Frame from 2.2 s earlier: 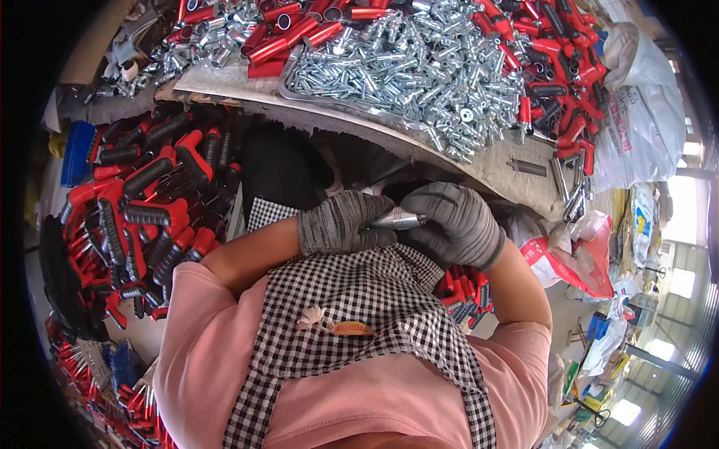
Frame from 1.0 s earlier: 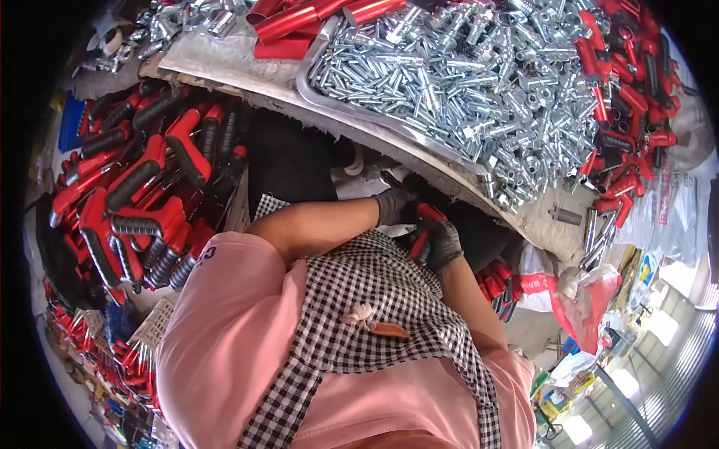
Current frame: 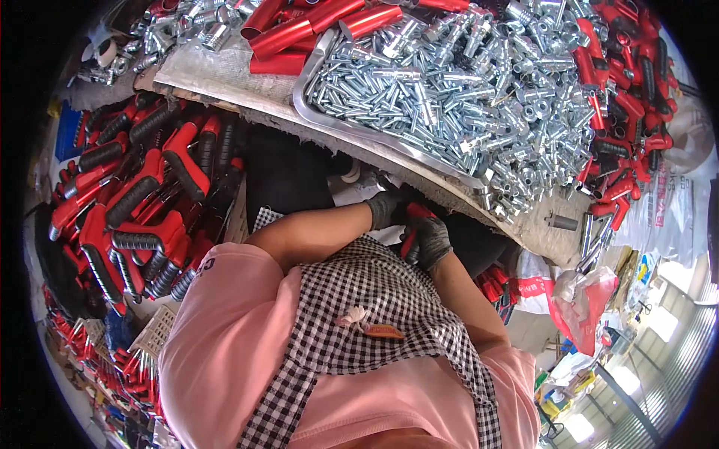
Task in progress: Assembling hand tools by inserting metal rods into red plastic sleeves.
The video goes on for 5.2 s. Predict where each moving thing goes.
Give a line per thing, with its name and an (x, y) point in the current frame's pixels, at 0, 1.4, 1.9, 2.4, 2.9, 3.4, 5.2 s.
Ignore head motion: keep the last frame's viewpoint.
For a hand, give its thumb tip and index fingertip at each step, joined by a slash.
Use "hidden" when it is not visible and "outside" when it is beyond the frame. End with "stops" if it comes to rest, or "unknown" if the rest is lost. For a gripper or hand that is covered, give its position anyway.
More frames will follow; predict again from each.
steel tool barrel with red sleeve: (399, 198) hidden hidden hidden hidden (378, 213) (375, 222)
red and black pistol-grip handle: (413, 224) hidden hidden hidden hidden (410, 238) (444, 305)
left hand: (414, 216)/(425, 210) (389, 218)/(387, 208) (393, 196)/(393, 184) (374, 200)/(369, 195) (382, 209)/(383, 198) (389, 226)/(385, 201) (380, 233)/(379, 214)
right hand: (411, 216)/(409, 211) (370, 188)/(378, 172) (368, 184)/(373, 167) (368, 177)/(369, 162) (380, 160)/(386, 146) (403, 242)/(398, 238) (430, 294)/(424, 263)

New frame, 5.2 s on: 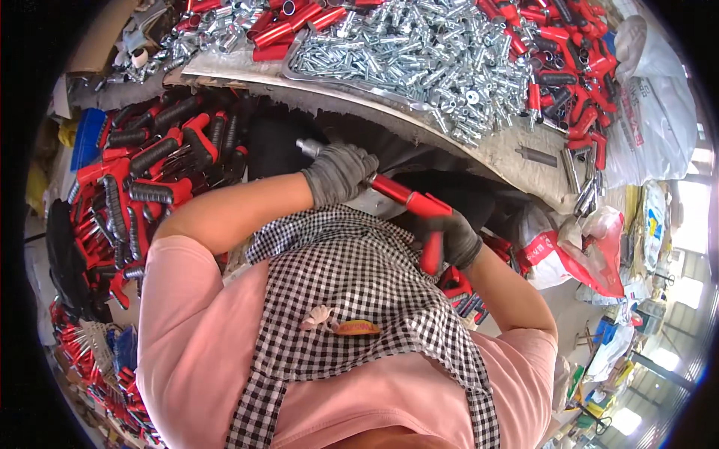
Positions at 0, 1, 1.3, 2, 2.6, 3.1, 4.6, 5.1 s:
steel tool barrel with red sleeve: (357, 173) (370, 193) (389, 177) (378, 162) (378, 162) (359, 169) (347, 170) (358, 180)
red and black pistol-grip handle: (431, 228) (445, 212) (492, 198) (530, 132) (527, 151) stops
red and black pistol-grip handle: (579, 143) (579, 143) (579, 143) (579, 143) (573, 150) (491, 201) (434, 227) (430, 209)
left hand: (365, 189)/(362, 173) (377, 221)/(377, 207) (399, 196)/(395, 181) (400, 176)/(394, 166) (394, 177)/(390, 163) (364, 179)/(358, 166) (359, 183)/(352, 172) (363, 197)/(362, 181)
right hand: (419, 228)/(408, 204) (441, 229)/(430, 192) (488, 232)/(478, 182) (505, 133)/(535, 127) (571, 143)/(580, 137) (493, 220)/(486, 179) (419, 220)/(408, 199) (419, 223)/(414, 205)

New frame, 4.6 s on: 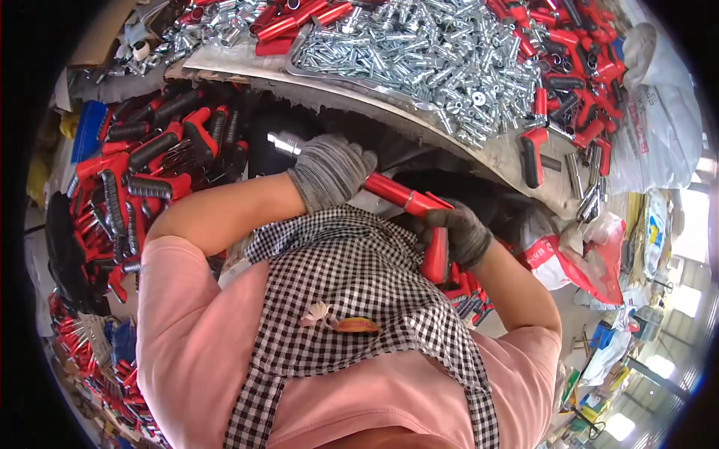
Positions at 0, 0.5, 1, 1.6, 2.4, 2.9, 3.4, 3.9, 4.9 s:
steel tool barrel with red sleeve: (348, 171) (359, 180) (375, 204) (392, 186) (390, 179) (388, 181) (385, 184) (381, 187) (477, 334)
red and black pistol-grip handle: (436, 230) (432, 210) (444, 211) (412, 211) (405, 196) (406, 206) (408, 218) (409, 234) (490, 316)
left hand: (360, 183)/(354, 172) (364, 197)/(363, 181) (379, 213)/(373, 200) (392, 198)/(392, 187) (398, 197)/(401, 189) (374, 188)/(379, 178) (372, 211)/(366, 204) (376, 156)/(381, 165) (438, 244)/(439, 234)
right hand: (421, 223)/(410, 201) (420, 225)/(416, 207) (434, 227)/(419, 203) (406, 205)/(406, 197) (390, 184)/(391, 178) (360, 164)/(361, 153) (348, 187)/(348, 172) (415, 246)/(406, 222) (472, 334)/(476, 339)

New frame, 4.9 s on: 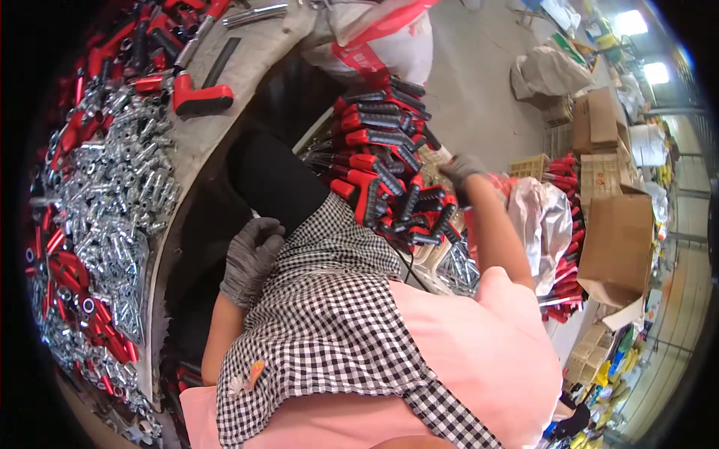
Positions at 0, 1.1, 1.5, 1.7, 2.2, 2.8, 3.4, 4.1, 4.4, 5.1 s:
slim steel rod assembly: hidden hidden hidden hidden hidden (136, 305) (192, 285) (178, 283) (168, 295) (161, 318)
left hand: (281, 238)/(277, 223) (210, 294)/(204, 288) (155, 295)/(152, 283) (139, 284)/(139, 268) (146, 303)/(146, 289) (145, 293)/(137, 290) (189, 287)/(181, 275) (178, 284)/(168, 274) (161, 289)/(149, 273) (156, 307)/(132, 285)
right hand: (444, 169)/(454, 163) (152, 86)/(153, 81) (118, 135)/(120, 133) (81, 185)/(85, 172) unknown

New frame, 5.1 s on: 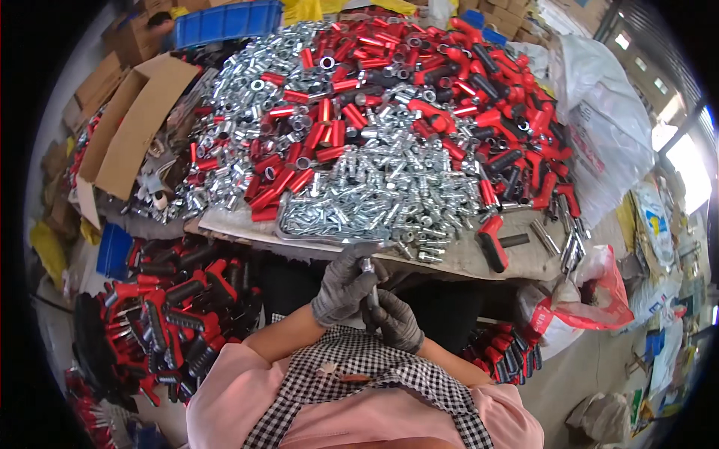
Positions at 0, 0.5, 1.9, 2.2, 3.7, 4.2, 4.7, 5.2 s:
slim steel rod assembly: (371, 286) (368, 278) (392, 275) (378, 293) (406, 245) (404, 274) (389, 299) (441, 277)
left hand: (374, 278)/(377, 246) (367, 259)/(378, 245) (331, 200)/(340, 186) (372, 301)/(372, 274) (289, 91)/(288, 103) (329, 247)/(338, 231) (374, 309)/(385, 289) (422, 280)/(430, 258)
right hand: (376, 308)/(362, 299) (373, 293)/(361, 274) (393, 294)/(386, 278) (382, 305)/(380, 285) (428, 276)/(415, 254) (416, 291)/(417, 273) (381, 319)/(388, 265) (432, 294)/(434, 274)

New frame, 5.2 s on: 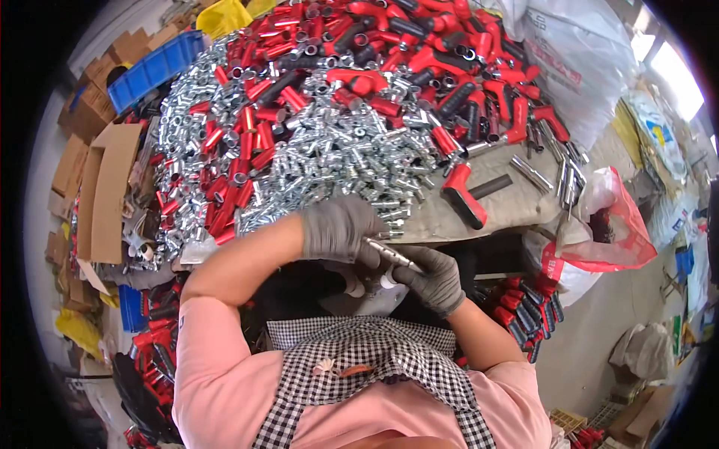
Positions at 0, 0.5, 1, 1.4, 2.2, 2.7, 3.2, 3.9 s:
slim steel rod assembly: (394, 256) (421, 270) (410, 259) (369, 276) (358, 294) hidden hidden hidden
wide steel tube: (483, 147) (497, 141) (392, 147) (292, 263) (324, 294) (331, 300) (343, 263) (330, 282)
left hand: (379, 262)/(387, 234) (490, 155)/(491, 139) (393, 151)/(392, 104) (283, 278)/(283, 245) (315, 314)/(317, 289) (326, 308)/(326, 290) (283, 229)/(277, 207) (297, 258)/(301, 247)
right hand: (396, 275)/(397, 251) (417, 287)/(421, 267) (416, 281)/(417, 264) (377, 293)/(380, 275) (348, 317)/(346, 282) (344, 316)/(343, 287) (351, 282)/(354, 264) (336, 300)/(339, 287)

